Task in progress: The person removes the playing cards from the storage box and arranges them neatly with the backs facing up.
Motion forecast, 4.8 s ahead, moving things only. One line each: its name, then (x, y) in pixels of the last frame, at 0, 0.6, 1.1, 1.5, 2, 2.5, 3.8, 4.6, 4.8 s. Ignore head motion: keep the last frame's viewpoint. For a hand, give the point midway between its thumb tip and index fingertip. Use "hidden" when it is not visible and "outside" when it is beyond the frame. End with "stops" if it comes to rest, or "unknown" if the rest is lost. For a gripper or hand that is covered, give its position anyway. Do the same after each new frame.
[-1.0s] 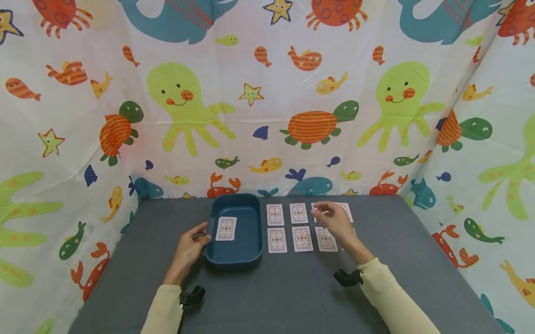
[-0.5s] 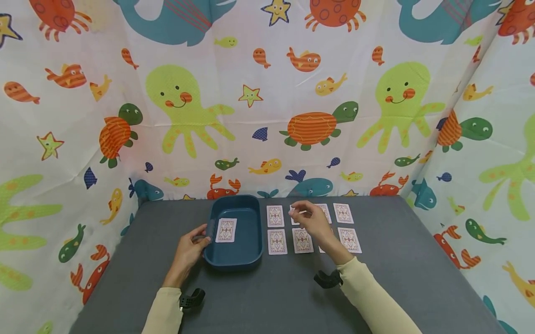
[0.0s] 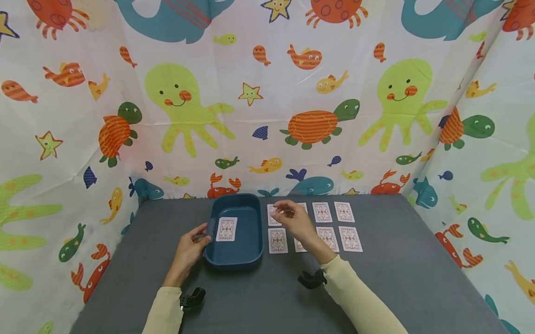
playing card with red patterned back: (227, 229) (227, 229) (227, 229) (227, 229) (227, 229) (225, 232) (224, 240) (223, 235) (223, 233)
right hand: (275, 209) (252, 208) (234, 210) (229, 215) (230, 222) (231, 224) (233, 235) (232, 223) (232, 220)

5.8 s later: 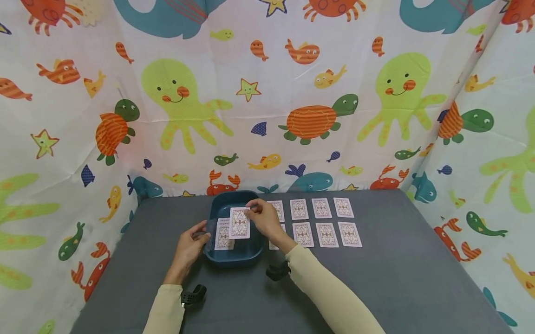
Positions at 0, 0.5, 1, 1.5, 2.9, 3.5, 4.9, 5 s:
playing card with red patterned back: (240, 223) (252, 226) (269, 237) (282, 251) (281, 267) stops
right hand: (248, 209) (261, 211) (277, 222) (288, 236) (287, 251) (287, 246) (268, 213) (265, 214)

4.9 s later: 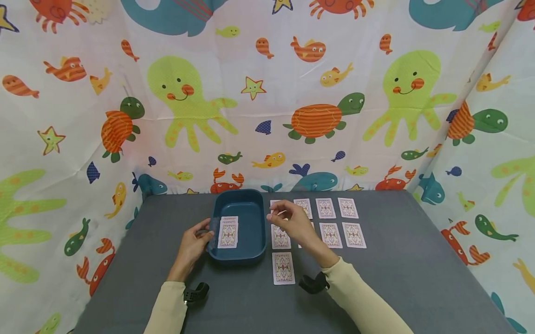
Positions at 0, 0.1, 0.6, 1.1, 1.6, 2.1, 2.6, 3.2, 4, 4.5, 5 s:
playing card with red patterned back: (228, 235) (228, 235) (228, 235) (228, 235) (228, 235) (228, 235) (228, 235) (228, 238) (228, 239) (230, 233) (228, 224)
right hand: (271, 213) (268, 213) (249, 215) (238, 216) (231, 219) (232, 221) (234, 227) (236, 231) (236, 228) (236, 223) (236, 212)

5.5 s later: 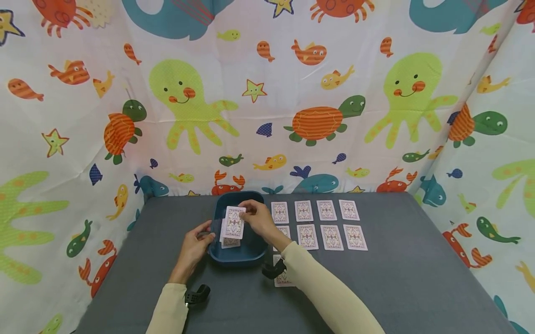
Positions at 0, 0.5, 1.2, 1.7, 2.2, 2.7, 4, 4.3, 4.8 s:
playing card with red patterned back: (234, 223) (248, 223) (266, 231) (281, 238) (293, 248) (306, 258) (313, 268) stops
right hand: (242, 210) (256, 209) (273, 216) (286, 223) (299, 232) (311, 243) (317, 253) (317, 253) (318, 248)

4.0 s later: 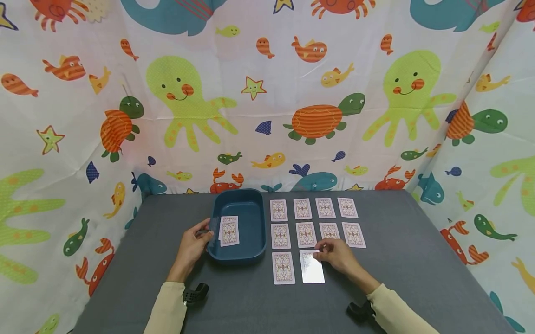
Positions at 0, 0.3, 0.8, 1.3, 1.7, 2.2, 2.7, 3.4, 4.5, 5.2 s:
right hand: (316, 251) (316, 250) (317, 246) (312, 237) (306, 232) (293, 220) (277, 213) (258, 208) (232, 211) (231, 215)

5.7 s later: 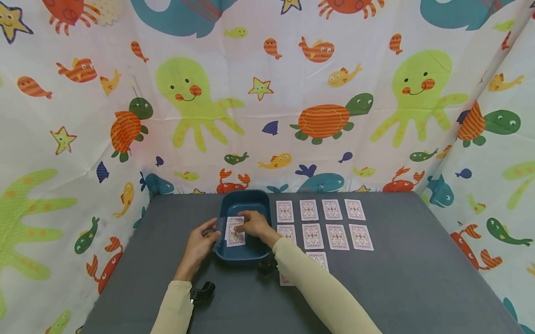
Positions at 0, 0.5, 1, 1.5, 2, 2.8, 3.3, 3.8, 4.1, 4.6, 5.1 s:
playing card with red patterned back: (236, 231) (236, 232) (236, 234) (235, 237) (235, 234) (232, 228) (236, 220) (245, 217) (253, 218) (272, 227) (293, 235)
right hand: (240, 221) (241, 225) (242, 229) (244, 232) (243, 228) (241, 218) (245, 208) (255, 205) (263, 205) (282, 214) (302, 221)

